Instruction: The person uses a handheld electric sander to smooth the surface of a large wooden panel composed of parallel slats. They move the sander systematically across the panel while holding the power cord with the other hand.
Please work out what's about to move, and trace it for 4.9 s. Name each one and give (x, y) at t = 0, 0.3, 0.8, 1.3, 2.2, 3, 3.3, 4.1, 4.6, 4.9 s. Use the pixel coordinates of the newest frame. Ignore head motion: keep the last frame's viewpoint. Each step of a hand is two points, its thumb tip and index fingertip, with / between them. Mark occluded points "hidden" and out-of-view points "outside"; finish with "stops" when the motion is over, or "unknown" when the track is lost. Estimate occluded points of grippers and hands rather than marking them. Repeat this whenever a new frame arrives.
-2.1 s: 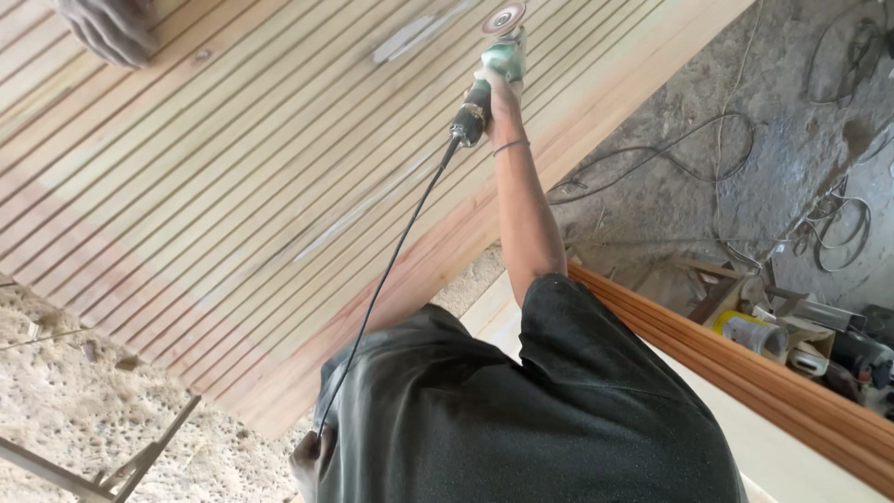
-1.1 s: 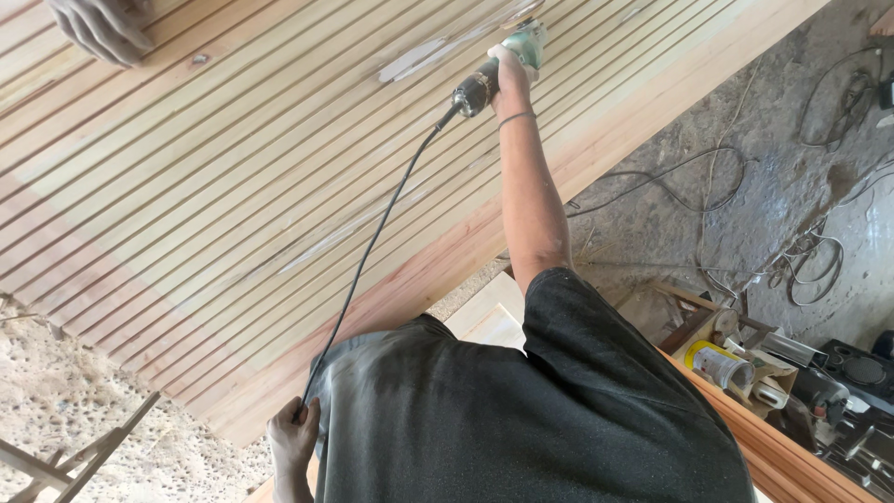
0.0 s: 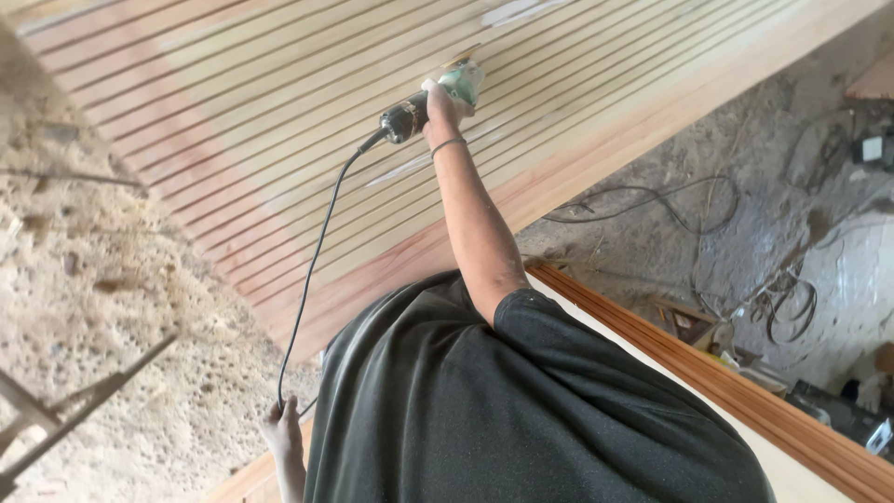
green and black electric sander: (433, 102) (378, 123) (278, 172) (168, 225) (209, 211) (566, 57) (575, 30) (570, 20) (511, 43) (485, 51)
black power cord: (313, 263) (267, 296) (182, 334) (126, 368) (152, 377) (410, 213) (432, 187) (436, 173) (364, 196) (350, 207)
left hand: (292, 390)/(296, 406) (269, 410)/(272, 428) (223, 438)/(219, 462) (222, 457)/(220, 481) (235, 441)/(235, 468) (347, 342)/(343, 351) (386, 308)/(375, 321) (390, 287)/(378, 307) (331, 323)/(328, 348) (316, 342)/(310, 368)
right hand: (428, 80)/(464, 99) (370, 107)/(409, 126) (267, 151)/(331, 182) (151, 205)/(227, 221) (180, 216)/(195, 207) (561, 45)/(564, 45) (573, 15)/(575, 17) outside (510, 19)/(532, 42) (484, 28)/(509, 51)

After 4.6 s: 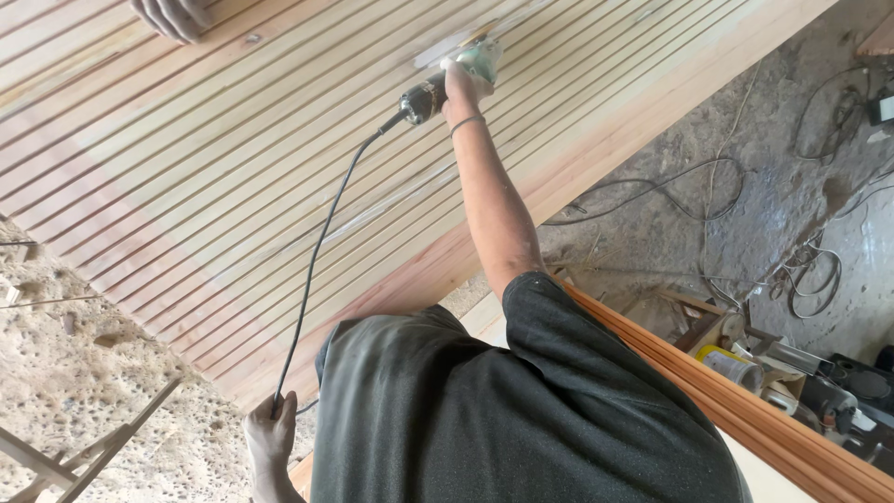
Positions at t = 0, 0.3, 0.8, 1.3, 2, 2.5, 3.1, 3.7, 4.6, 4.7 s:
green and black electric sander: (451, 81) (423, 94) (395, 114) (344, 146) (234, 222) (120, 303) (23, 407) (207, 388) (312, 354) (320, 377)
black power cord: (314, 258) (301, 270) (276, 288) (226, 311) (153, 370) (108, 431) outside (274, 431) (304, 450) (309, 458)
left hand: (289, 394)/(287, 421) (277, 414)/(272, 441) (262, 430)/(259, 456) (226, 444)/(223, 474) (190, 481)/outside outside outside/(182, 500) outside outside outside
right hand: (445, 59)/(474, 76) (417, 75)/(450, 90) (385, 97)/(423, 111) (334, 130)/(380, 146) (218, 206)/(287, 217) (93, 291)/(182, 287) outside/(7, 399) (198, 410)/(196, 391) (301, 363)/(310, 356) (301, 367)/(312, 360)

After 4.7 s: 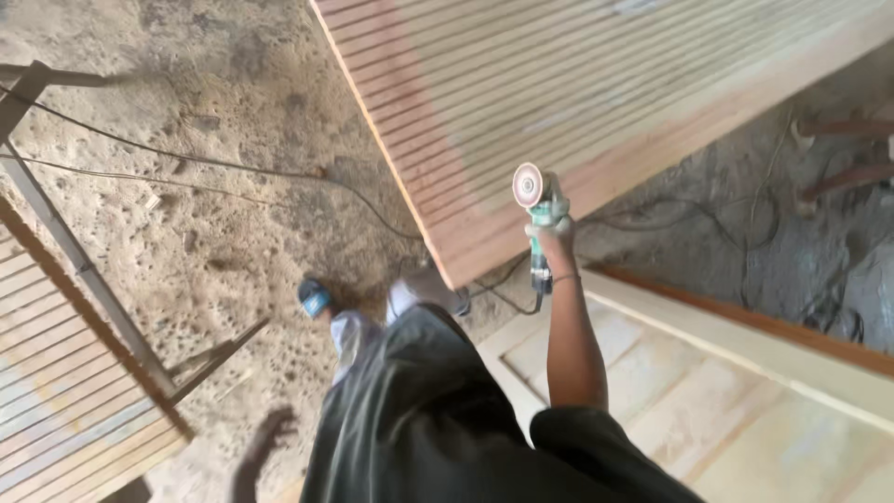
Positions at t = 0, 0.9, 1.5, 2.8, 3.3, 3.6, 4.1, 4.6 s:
green and black electric sander: (542, 224) (491, 230) (488, 197) (500, 171) (485, 181) (440, 209) (390, 236) (436, 205)
black power cord: (514, 306) (432, 284) (424, 248) (418, 202) (404, 218) (364, 238) (302, 278) (357, 231)
left hand: (272, 417)/(279, 409) (262, 176)/(263, 171) (365, 134)/(386, 104) outside outside outside outside outside
right hand: (528, 212)/(535, 209) (482, 222)/(489, 219) (477, 192)/(483, 192) (490, 157)/(505, 176) (472, 169)/(482, 182) (422, 197)/(436, 206) (374, 220)/(393, 229) (424, 190)/(436, 197)

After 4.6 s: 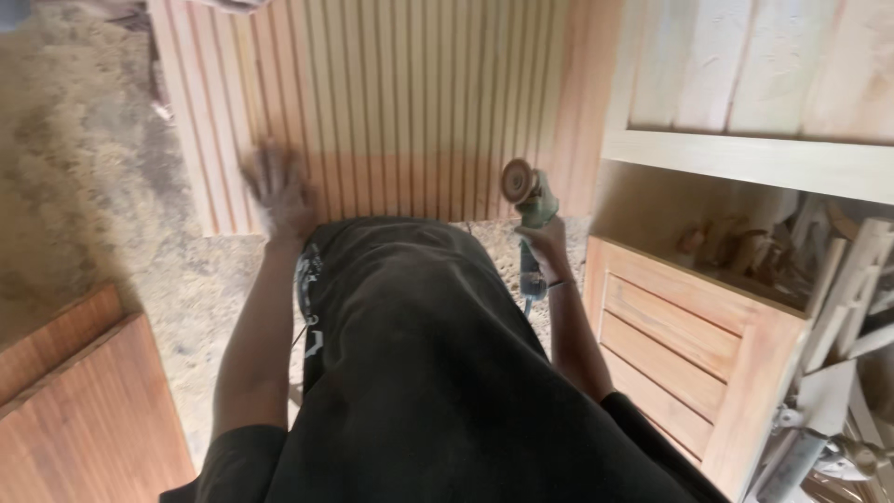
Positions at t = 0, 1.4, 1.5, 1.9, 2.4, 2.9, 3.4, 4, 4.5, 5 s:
green and black electric sander: (532, 224) (441, 157) (447, 148) (510, 119) (526, 69) (459, 101) outside outside outside outside
black power cord: (527, 309) (414, 255) (421, 247) hidden hidden hidden (404, 152) (425, 80) (421, 76) (418, 68)
left hand: (309, 179)/(292, 148) (292, 88)/(298, 47) (301, 86)/(309, 47) (325, 95)/(347, 67) (342, 116)/(367, 93) (327, 65)/(333, 26) (227, 9)/outside outside stops
right hand: (516, 228)/(522, 215) (421, 156)/(457, 137) (422, 155)/(455, 134) (495, 122)/(526, 103) (504, 74)/(539, 67) (443, 104)/(480, 85) outside outside outside outside

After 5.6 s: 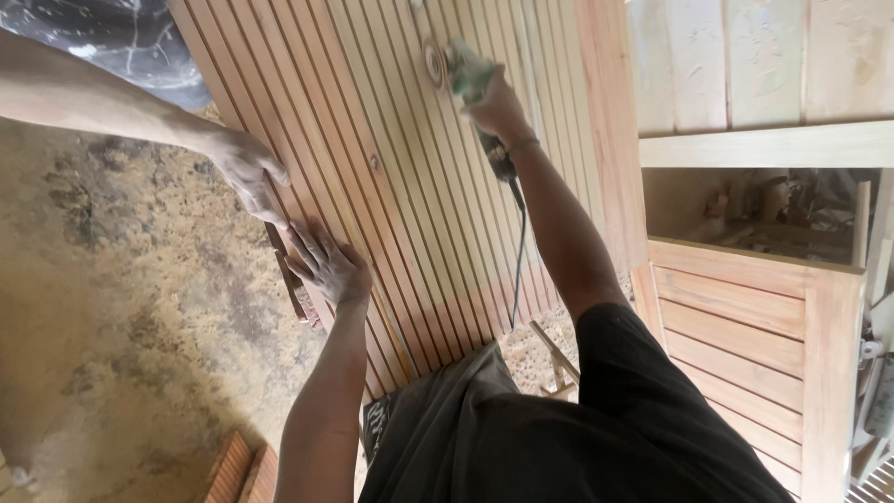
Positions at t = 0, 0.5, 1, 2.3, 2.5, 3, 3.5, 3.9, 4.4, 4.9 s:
green and black electric sander: (481, 101) (485, 101) outside (538, 302) (543, 337) (660, 374) (808, 222) (556, 149) (457, 16) outside
black power cord: (520, 265) (516, 262) (496, 196) (544, 362) (539, 381) (611, 368) (729, 265) (628, 204) (520, 139) (504, 117)
left hand: (337, 243)/(309, 217) (336, 235)/(307, 210) (341, 243)/(311, 218) (362, 292)/(335, 253) (363, 293)/(333, 261) (372, 297)/(337, 260) (357, 288)/(330, 259) (286, 287)/(275, 289) (288, 291)/(295, 284) (284, 286)/(287, 281)
right hand: (464, 111)/(489, 70) (469, 114)/(494, 77) outside (526, 322)/(540, 284) (532, 356)/(548, 315) (653, 382)/(661, 346) (789, 227)/(821, 209) (541, 158)/(560, 110) (436, 15)/outside outside

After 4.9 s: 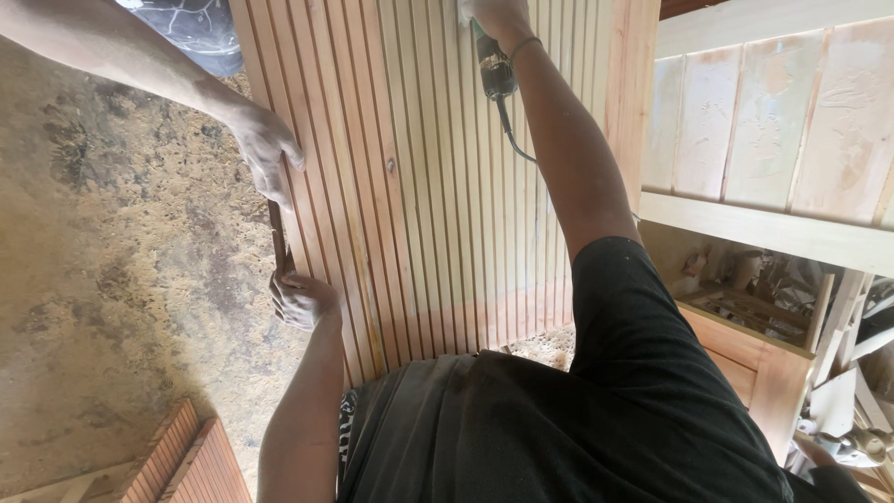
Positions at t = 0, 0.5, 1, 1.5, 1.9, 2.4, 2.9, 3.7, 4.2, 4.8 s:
green and black electric sander: (486, 31) (490, 52) (500, 189) (503, 296) (508, 352) (517, 398) (560, 214) (464, 31) (460, 33) (472, 160)
black power cord: (522, 154) (524, 185) (545, 295) (595, 329) (594, 378) (580, 363) (564, 345) (494, 225) (487, 228) (505, 306)
left hand: (279, 274)/(281, 268) (281, 270)/(278, 265) (279, 268)/(288, 259) (278, 259)/(276, 254) (276, 255)/(276, 248) (278, 257)/(276, 252) (277, 269)/(286, 265) (280, 267)/(273, 263) stops
right hand: (465, 16)/(480, 17) (472, 47)/(496, 17) (481, 195)/(520, 151) (487, 306)/(511, 269) (490, 363)/(509, 328) (498, 405)/(502, 361) (538, 228)/(559, 182) (439, 11)/(454, 16) (438, 17)/(453, 21) (453, 164)/(491, 116)

